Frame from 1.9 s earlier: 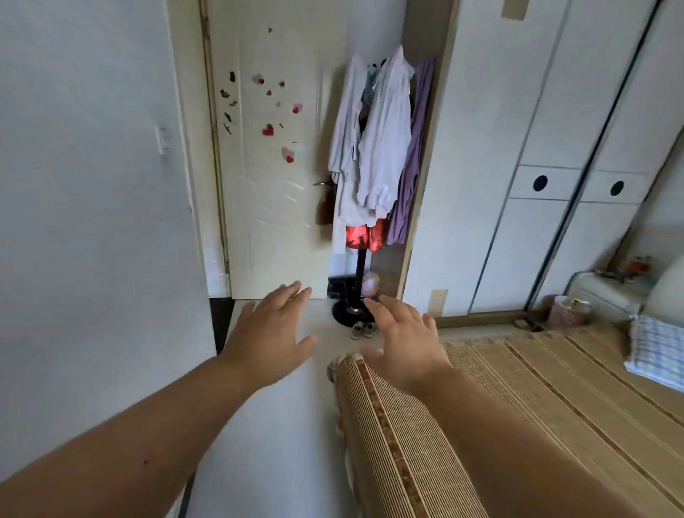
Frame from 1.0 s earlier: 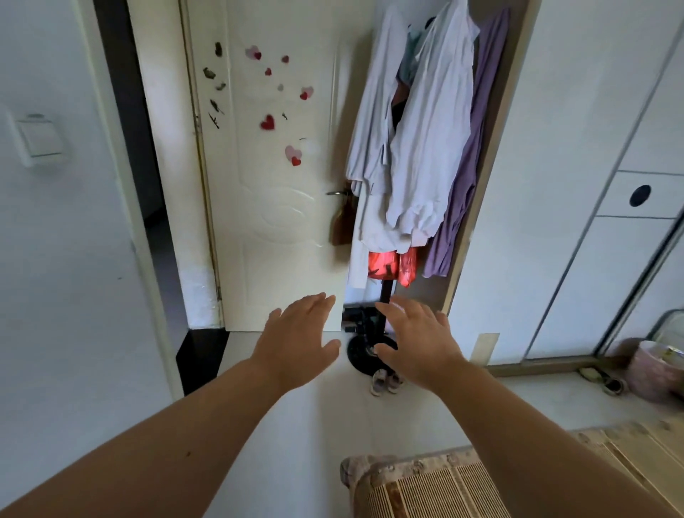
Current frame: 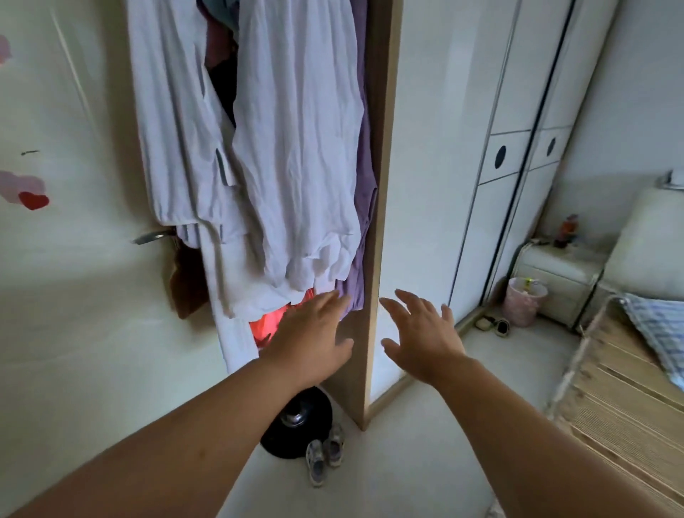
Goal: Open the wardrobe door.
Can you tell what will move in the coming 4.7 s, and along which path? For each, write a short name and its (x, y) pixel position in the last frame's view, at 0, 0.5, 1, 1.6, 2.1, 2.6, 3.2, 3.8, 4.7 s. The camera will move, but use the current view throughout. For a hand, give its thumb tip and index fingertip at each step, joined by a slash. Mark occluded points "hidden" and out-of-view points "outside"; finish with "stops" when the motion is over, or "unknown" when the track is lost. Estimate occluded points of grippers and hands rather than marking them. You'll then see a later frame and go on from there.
white sliding wardrobe door: (436, 171) (436, 171) (436, 171) (436, 171) (436, 171) (438, 82) (438, 36) (465, 54) (515, 59)
left hand: (350, 337)/(347, 294) (408, 267)/(413, 237) (457, 238)/(461, 215) (485, 170)/(483, 148) (481, 118)/(478, 95) (468, 101)/(461, 75) (446, 92)/(447, 54) (464, 92)/(461, 62) (458, 75)/(457, 45)
right hand: (379, 334)/(382, 293) (424, 275)/(435, 247) (470, 246)/(480, 224) (494, 172)/(501, 148) (479, 109)/(485, 83) (465, 86)/(467, 63) (454, 84)/(448, 61) (463, 89)/(461, 66) (496, 86)/(493, 74)

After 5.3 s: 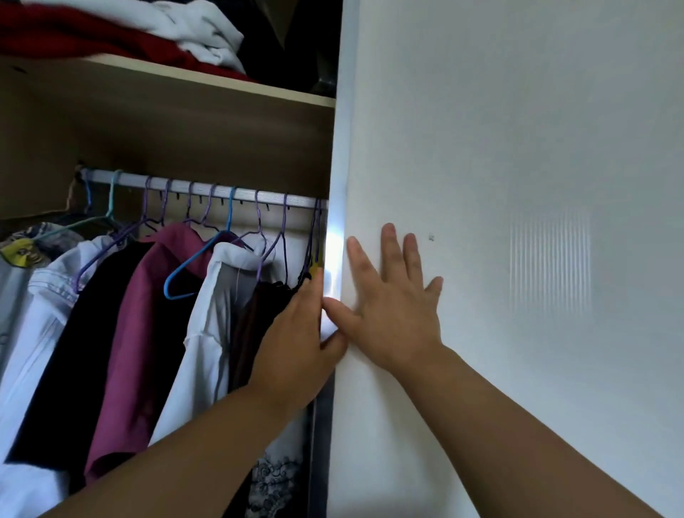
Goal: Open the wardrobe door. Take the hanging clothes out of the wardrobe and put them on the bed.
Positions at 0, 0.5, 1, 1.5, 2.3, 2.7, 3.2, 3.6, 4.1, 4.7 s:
white sliding wardrobe door: (524, 262) (581, 275) (570, 293) (438, 276) stops
white tank top on pink hanger: outside outside outside outside outside outside (6, 287) outside outside hidden
left hand: (349, 321)/(325, 257) (430, 332)/(402, 270) (427, 347)/(401, 276) (149, 368)/(137, 278) outside outside outside outside outside outside
right hand: (325, 295)/(356, 233) (407, 310)/(435, 246) (406, 315)/(434, 254) (154, 353)/(164, 291) outside (5, 232)/(13, 234) (46, 194)/(49, 208) (51, 206)/(45, 220) (148, 292)/(101, 278) unknown

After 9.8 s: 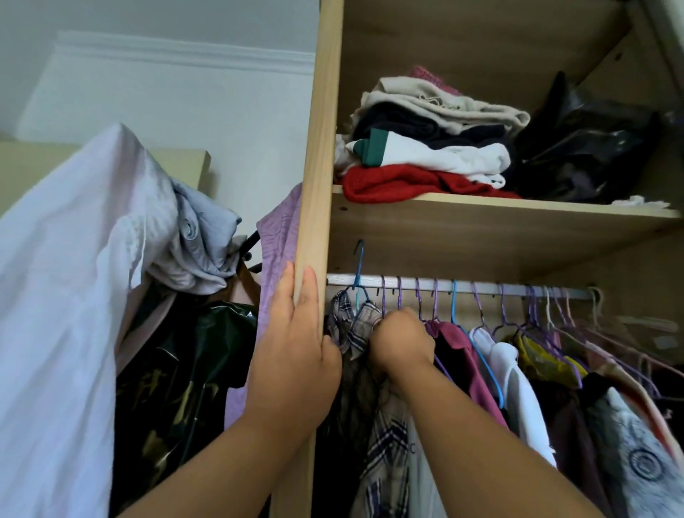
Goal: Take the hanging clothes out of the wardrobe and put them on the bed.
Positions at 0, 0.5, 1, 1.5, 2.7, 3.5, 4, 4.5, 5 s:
plaid shirt on blue hanger: (369, 427) (478, 503) outside hidden hidden hidden hidden hidden hidden
left hand: (323, 333)/(308, 261) (355, 365)/(374, 309) (486, 401)/(474, 342) unknown
right hand: (390, 331)/(386, 329) (552, 377)/(584, 413) unknown

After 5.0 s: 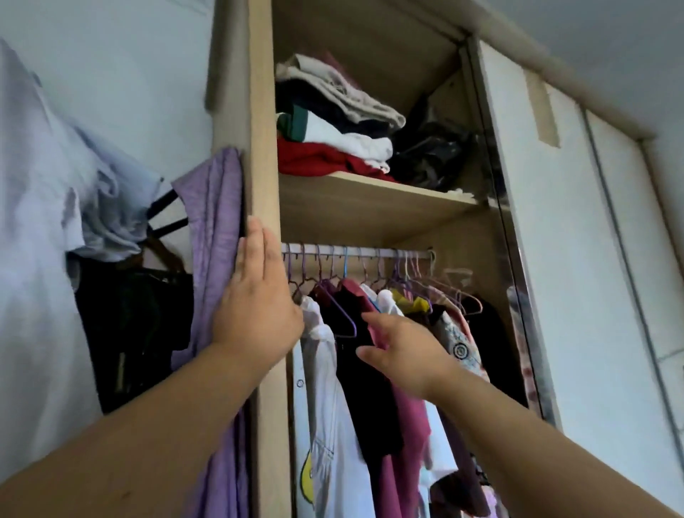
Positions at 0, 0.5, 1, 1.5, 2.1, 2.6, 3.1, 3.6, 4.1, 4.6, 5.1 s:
cartoon-print pajama pants on teal hanger: (302, 427) (294, 391) (302, 380) (383, 405) outside outside hidden hidden hidden hidden hidden
left hand: (300, 303)/(262, 224) (280, 284)/(261, 211) (280, 287)/(263, 214) (290, 299)/(277, 225) (479, 379)/(469, 373) outside unknown
right hand: (355, 346)/(357, 311) (283, 309)/(293, 313) (312, 290)/(307, 292) (435, 297)/(437, 308) outside unknown

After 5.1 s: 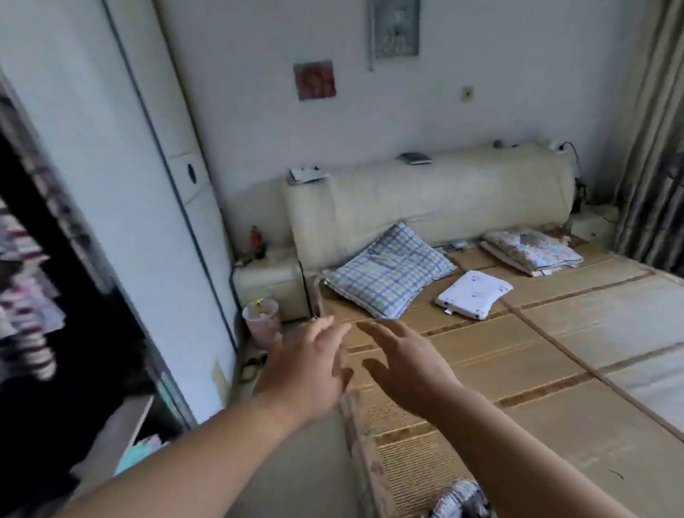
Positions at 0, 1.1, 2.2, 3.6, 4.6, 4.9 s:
white buttoned shirt on purple hanger: outside outside outside (167, 325) outside outside
right hand: (361, 357)/(351, 316) outside outside (195, 231)/(208, 243) outside outside

